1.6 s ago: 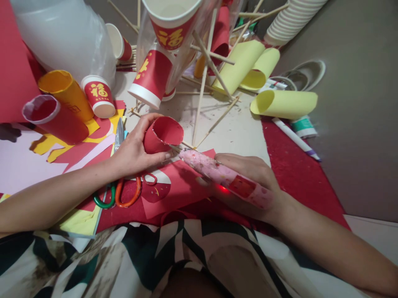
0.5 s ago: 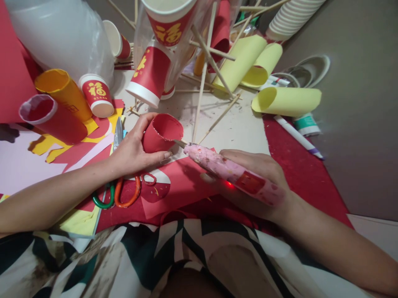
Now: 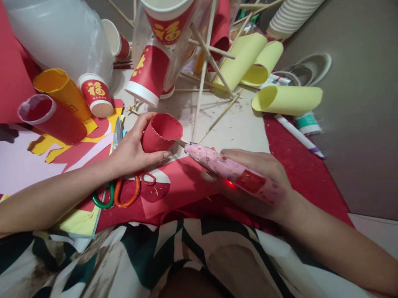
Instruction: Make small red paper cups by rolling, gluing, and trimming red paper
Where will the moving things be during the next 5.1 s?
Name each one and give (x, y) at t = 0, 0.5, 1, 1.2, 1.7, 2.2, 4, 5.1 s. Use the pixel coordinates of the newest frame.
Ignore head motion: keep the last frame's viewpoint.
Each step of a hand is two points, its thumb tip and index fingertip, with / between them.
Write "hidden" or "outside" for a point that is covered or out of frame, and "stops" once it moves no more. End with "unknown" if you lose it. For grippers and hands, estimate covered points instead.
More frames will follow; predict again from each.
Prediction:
red paper tube: (162, 133) (162, 133) (162, 132) (162, 133) (162, 132) (161, 133) (159, 129) (175, 149)
pink hot glue gun: (230, 171) (231, 171) (237, 167) (236, 164) (233, 162) (235, 167) (258, 158) (262, 160)
right hand: (201, 172)/(211, 179) (204, 171)/(219, 181) (206, 168)/(211, 171) (205, 168)/(209, 168) (204, 167)/(213, 171) (204, 170)/(214, 175) (221, 161)/(225, 168) (237, 210)/(208, 201)

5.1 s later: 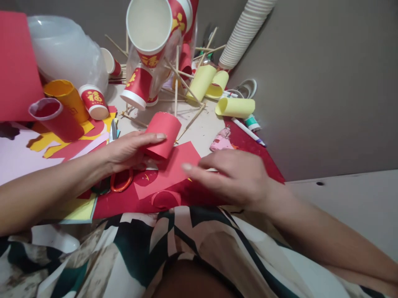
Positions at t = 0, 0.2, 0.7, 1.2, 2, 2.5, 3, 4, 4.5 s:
red paper tube: (160, 136) (164, 139) (193, 127) (178, 155) (173, 156) (172, 157) (152, 154) (155, 160) (158, 160)
right hand: (201, 168)/(183, 165) (177, 166)/(162, 165) (206, 142)/(210, 142) (193, 168)/(192, 171) (185, 166)/(182, 171) (183, 167)/(178, 168) (164, 177)/(154, 135) (155, 181)/(142, 142) (155, 182)/(143, 141)

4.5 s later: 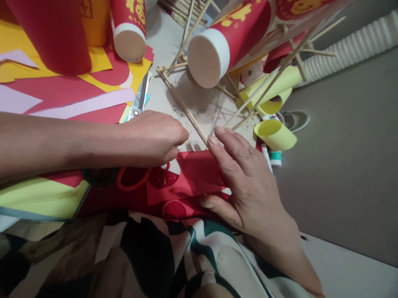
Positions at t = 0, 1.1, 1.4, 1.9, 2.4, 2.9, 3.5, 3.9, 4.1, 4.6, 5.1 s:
red paper tube: (202, 170) (217, 164) (217, 164) (217, 164) (220, 174) (296, 144) (334, 80) (256, 121) (271, 151) (236, 167) (234, 176)
red paper piece with round cutout: (178, 187) (178, 187) (178, 187) (178, 187) (183, 183) (225, 163) (237, 145) (196, 163) (190, 170) (177, 175) (178, 182)
left hand: (172, 148)/(169, 150) (170, 149)/(165, 151) (172, 146)/(168, 147) (176, 148)/(168, 151) (187, 151)/(181, 154) (234, 74)/(215, 120) (242, 112)/(248, 123) (205, 123)/(225, 130) (203, 138)/(217, 149) (198, 147)/(203, 156) (205, 144)/(211, 159)
right hand: (198, 207)/(211, 139) (285, 175)/(284, 142) (233, 163)/(222, 153) (232, 158)/(219, 156) (233, 163)/(230, 168) (282, 164)/(269, 157) (268, 148)/(260, 146) (387, 157)/(291, 167) (346, 172)/(289, 189) (260, 170)/(257, 183) (287, 177)/(298, 147)

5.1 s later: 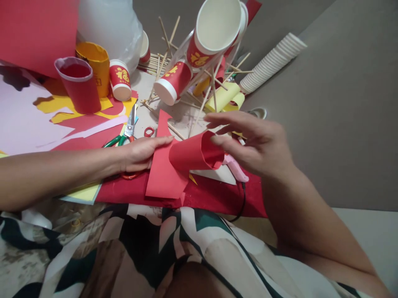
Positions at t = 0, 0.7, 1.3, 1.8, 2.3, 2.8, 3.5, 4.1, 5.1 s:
red paper tube: (197, 152) (191, 148) (220, 159) (213, 158) (208, 158) (204, 158) stops
red paper piece with round cutout: (165, 167) (159, 170) (183, 183) stops
left hand: (176, 138)/(184, 148) (171, 131)/(182, 139) (176, 112)/(176, 113) (189, 124)/(191, 113) (198, 124)/(199, 113) (206, 181)/(211, 124) (201, 175)/(217, 125) (213, 172)/(242, 155) (211, 166)/(204, 167)
right hand: (210, 139)/(205, 122) (224, 130)/(212, 129) (228, 139)/(211, 114) (197, 167)/(189, 138) (195, 170)/(189, 133) (205, 175)/(220, 146) (200, 169)/(217, 137) (247, 166)/(236, 182) (243, 172)/(240, 188)

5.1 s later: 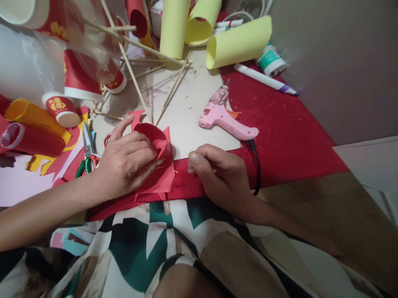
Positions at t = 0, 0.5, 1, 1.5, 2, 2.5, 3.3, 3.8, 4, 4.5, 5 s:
red paper tube: (154, 142) (154, 142) (154, 142) (154, 142) (154, 142) (154, 142) (154, 142) (146, 169) (136, 171) (135, 172) (131, 174)
red paper piece with round cutout: (159, 174) (159, 174) (159, 174) (159, 174) (159, 174) (159, 174) (159, 174) (137, 182) (122, 180) (126, 181) (125, 184)
left hand: (159, 160)/(152, 165) (158, 163)/(156, 127) (165, 181)/(140, 103) (169, 185)/(164, 116) (161, 181)/(132, 102) (127, 150)/(127, 120) (131, 151)/(138, 145) (110, 153)/(98, 156) (97, 153)/(82, 155) (108, 154)/(112, 152) (106, 154)/(108, 155)
right hand: (191, 155)/(198, 176) (192, 156)/(197, 176) (197, 154)/(190, 136) (162, 162)/(160, 117) (161, 148)/(160, 119) (197, 152)/(189, 142) (183, 159)/(178, 152) unknown

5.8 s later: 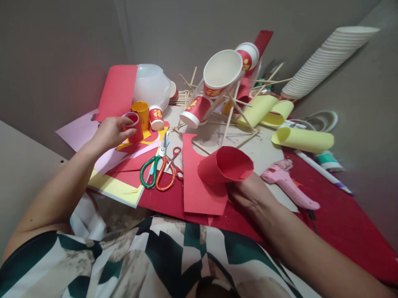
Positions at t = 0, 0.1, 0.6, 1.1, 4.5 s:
red paper tube: (225, 166) (226, 166) (229, 163) (229, 164) (228, 158)
red paper piece with round cutout: (201, 185) (202, 185) (204, 184) (206, 184) (212, 187)
red paper cup with pink rim: (133, 127) (133, 127) (142, 138) (154, 138) (136, 129)
left hand: (134, 131)/(134, 129) (134, 131)/(133, 133) (127, 131)/(122, 136) (143, 137)/(140, 141) (133, 129)/(120, 99)
right hand: (213, 168)/(219, 164) (214, 167)/(219, 164) (215, 170)/(221, 163) (217, 168)/(222, 163) (221, 154)/(217, 156)

